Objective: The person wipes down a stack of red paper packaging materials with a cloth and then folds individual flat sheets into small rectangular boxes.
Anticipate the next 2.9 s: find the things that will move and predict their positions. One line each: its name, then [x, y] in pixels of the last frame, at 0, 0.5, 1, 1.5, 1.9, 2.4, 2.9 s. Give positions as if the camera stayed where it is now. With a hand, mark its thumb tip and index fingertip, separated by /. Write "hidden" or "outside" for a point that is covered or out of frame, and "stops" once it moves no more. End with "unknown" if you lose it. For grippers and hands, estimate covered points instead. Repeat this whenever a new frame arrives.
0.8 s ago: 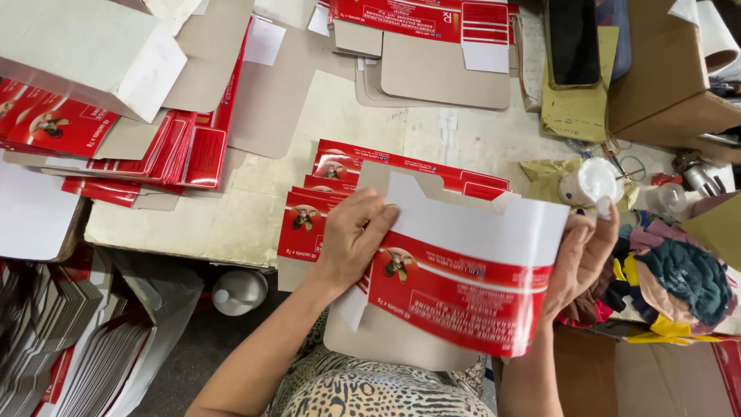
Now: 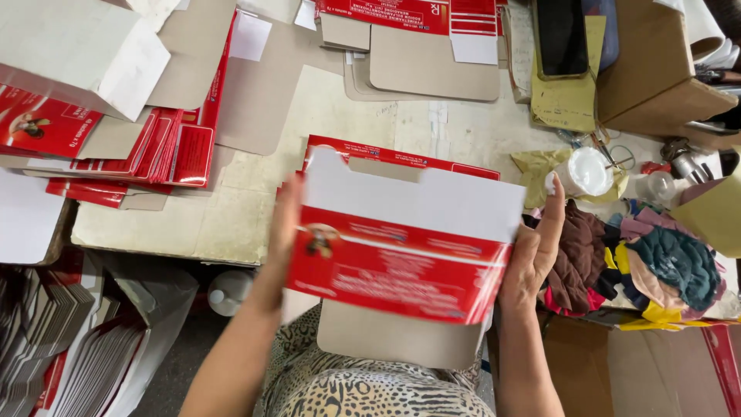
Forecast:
red and white printed carton sheet: [399, 255] [388, 238] [414, 242] [420, 246] [414, 243] stops
left hand: [284, 179]/[317, 201] [321, 196]/[293, 138] [383, 253]/[330, 187] [385, 253]/[340, 191] [384, 255]/[338, 191] [383, 253]/[334, 197] [384, 243]/[338, 214]
right hand: [499, 228]/[558, 185] [441, 242]/[517, 186] [483, 227]/[544, 178] [616, 223]/[615, 183] [534, 215]/[528, 192] [551, 218]/[552, 219] [367, 182]/[335, 165]

